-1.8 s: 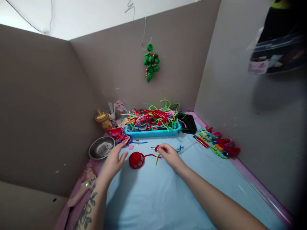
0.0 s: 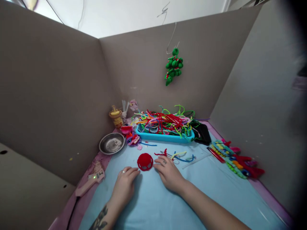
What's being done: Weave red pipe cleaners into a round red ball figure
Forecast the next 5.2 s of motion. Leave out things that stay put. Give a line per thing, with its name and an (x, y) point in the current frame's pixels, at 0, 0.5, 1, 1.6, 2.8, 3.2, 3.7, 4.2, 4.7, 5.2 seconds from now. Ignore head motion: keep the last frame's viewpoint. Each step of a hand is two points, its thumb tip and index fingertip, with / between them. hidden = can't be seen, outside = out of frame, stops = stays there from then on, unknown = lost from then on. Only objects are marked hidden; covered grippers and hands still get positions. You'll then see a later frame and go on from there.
red woven pipe cleaner ball: (145, 162) (145, 161) (145, 161) (145, 161) (145, 161) (145, 162) (144, 163) (153, 154) (150, 154) (146, 153)
left hand: (131, 180)/(142, 171) (132, 180)/(145, 171) (133, 181)/(146, 171) (133, 181)/(146, 171) (134, 170)/(136, 159) (140, 171)/(138, 159) (140, 170)/(137, 156) (155, 155)/(155, 144) (150, 150)/(152, 146) (143, 142)/(144, 139)
right hand: (160, 171)/(151, 166) (157, 174)/(148, 168) (157, 175)/(147, 169) (157, 175)/(146, 169) (160, 171)/(157, 168) (155, 168)/(151, 165) (156, 168)/(151, 164) (162, 147)/(159, 144) (162, 118)/(161, 118) (163, 116)/(159, 114)

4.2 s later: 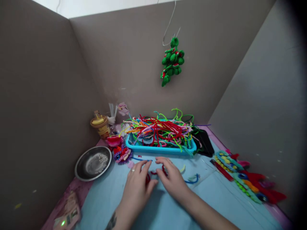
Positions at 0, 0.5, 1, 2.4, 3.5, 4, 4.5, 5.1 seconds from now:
red woven pipe cleaner ball: (148, 180) (144, 181) (139, 183) (141, 182) (144, 184) (142, 183) (142, 181) (144, 181)
long red pipe cleaner: hidden hidden (146, 147) (138, 167) (161, 157) (158, 157) stops
left hand: (151, 181)/(150, 163) (144, 174)/(146, 167) (134, 166)/(136, 158) (135, 166)/(133, 165) (140, 177)/(146, 171) (142, 171)/(139, 179) (140, 171)/(139, 176) (141, 176)/(144, 178)
right hand: (159, 169)/(155, 164) (158, 127)/(156, 127) (161, 132)/(155, 128) (150, 167)/(144, 154) (148, 171)/(144, 174) (147, 174)/(148, 178) (148, 170)/(149, 174) (150, 174)/(149, 178)

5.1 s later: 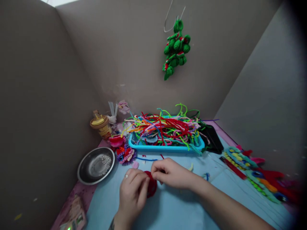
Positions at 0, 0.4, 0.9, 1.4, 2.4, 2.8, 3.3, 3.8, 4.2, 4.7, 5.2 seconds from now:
red woven pipe cleaner ball: (151, 184) (150, 184) (149, 184) (150, 184) (148, 184) (148, 163) (179, 125) (172, 117) (169, 113) (164, 114) (165, 118)
long red pipe cleaner: (162, 157) (156, 159) (157, 155) (156, 156) (152, 165) (162, 164) (201, 165) (199, 156) (185, 126) (179, 118) (190, 145)
left hand: (147, 179)/(150, 181) (146, 178)/(144, 185) (146, 174)/(147, 174) (147, 177)/(147, 185) (150, 195)/(146, 165) (155, 172)/(141, 144) (172, 128)/(167, 112) (163, 120)/(163, 111) (162, 120)/(161, 110) (158, 116)/(155, 110) (156, 118)/(156, 113)
right hand: (156, 176)/(155, 181) (155, 172)/(154, 177) (154, 172)/(154, 177) (155, 173)/(155, 179) (157, 165)/(155, 168) (164, 158)/(164, 161) (189, 130)/(189, 133) (180, 123)/(180, 128) (174, 125)/(173, 129) (180, 119)/(177, 122) (183, 119)/(183, 122)

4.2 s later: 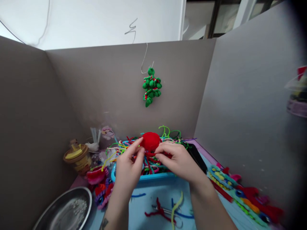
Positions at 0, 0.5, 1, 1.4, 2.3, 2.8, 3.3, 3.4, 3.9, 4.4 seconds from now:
red woven pipe cleaner ball: (151, 142) (145, 143) (147, 147) (149, 148) (148, 145) (153, 144) (152, 146) (152, 143) (141, 139) (143, 142)
long red pipe cleaner: (166, 155) (159, 148) (171, 177) (170, 177) (165, 178) (161, 181) (159, 182) (155, 177) (155, 172) (154, 150)
left hand: (144, 150)/(143, 139) (140, 146)/(138, 139) (138, 149)/(139, 143) (141, 151)/(141, 144) (138, 146)/(135, 140) (146, 151)/(143, 142) (142, 149)/(139, 143) (144, 149)/(142, 144) (140, 147)/(133, 138) (137, 146)/(131, 142)
right hand: (156, 155)/(155, 159) (160, 149)/(157, 152) (162, 148)/(163, 151) (162, 147)/(161, 148) (158, 146)/(160, 149) (164, 139)/(165, 140) (161, 139)/(162, 138) (160, 138)/(161, 138) (151, 144)/(151, 144) (155, 149)/(153, 152)

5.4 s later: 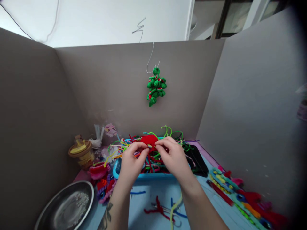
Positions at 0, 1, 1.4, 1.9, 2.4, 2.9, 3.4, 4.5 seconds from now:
red woven pipe cleaner ball: (149, 142) (145, 145) (147, 143) (142, 142) (140, 146) (142, 141) (146, 142) (147, 144)
long red pipe cleaner: (161, 167) (164, 175) (162, 178) (160, 175) (160, 176) (161, 143) (155, 150) hidden
left hand: (147, 149)/(147, 149) (140, 150)/(139, 153) (139, 145)/(139, 142) (139, 146)/(138, 137) (136, 148)/(136, 138) (139, 143)/(134, 141) (145, 147)/(141, 142) (146, 151)/(145, 149)
right hand: (159, 145)/(154, 147) (156, 143)/(157, 144) (155, 143)/(159, 142) (151, 148)/(155, 144) (149, 150)/(154, 145) (156, 142)/(156, 143) (152, 148)/(148, 148) (153, 151)/(149, 152)

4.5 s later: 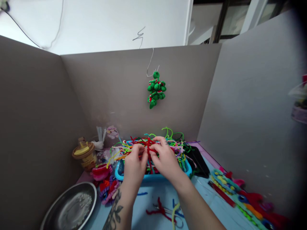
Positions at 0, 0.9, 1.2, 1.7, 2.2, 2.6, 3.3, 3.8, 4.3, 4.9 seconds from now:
red woven pipe cleaner ball: (148, 145) (146, 147) (148, 146) (148, 147) (148, 145) (142, 143) (151, 143) (152, 144) (154, 143) (143, 140)
long red pipe cleaner: hidden hidden hidden hidden hidden (163, 145) (157, 174) (157, 174) (158, 173) (162, 168)
left hand: (148, 152)/(146, 150) (146, 150)/(140, 146) (149, 153)/(144, 145) (148, 151)/(148, 153) (147, 152)/(148, 154) (139, 146)/(137, 148) (146, 147)/(146, 147) (147, 147)/(146, 147) (153, 149)/(153, 150) (144, 146)/(142, 147)
right hand: (154, 152)/(150, 153) (153, 152)/(149, 153) (153, 152)/(150, 153) (153, 151)/(150, 153) (153, 151)/(151, 154) (159, 142)/(158, 140) (158, 141)/(159, 144) (159, 140)/(159, 142) (161, 139)/(160, 141) (162, 139)/(164, 142)

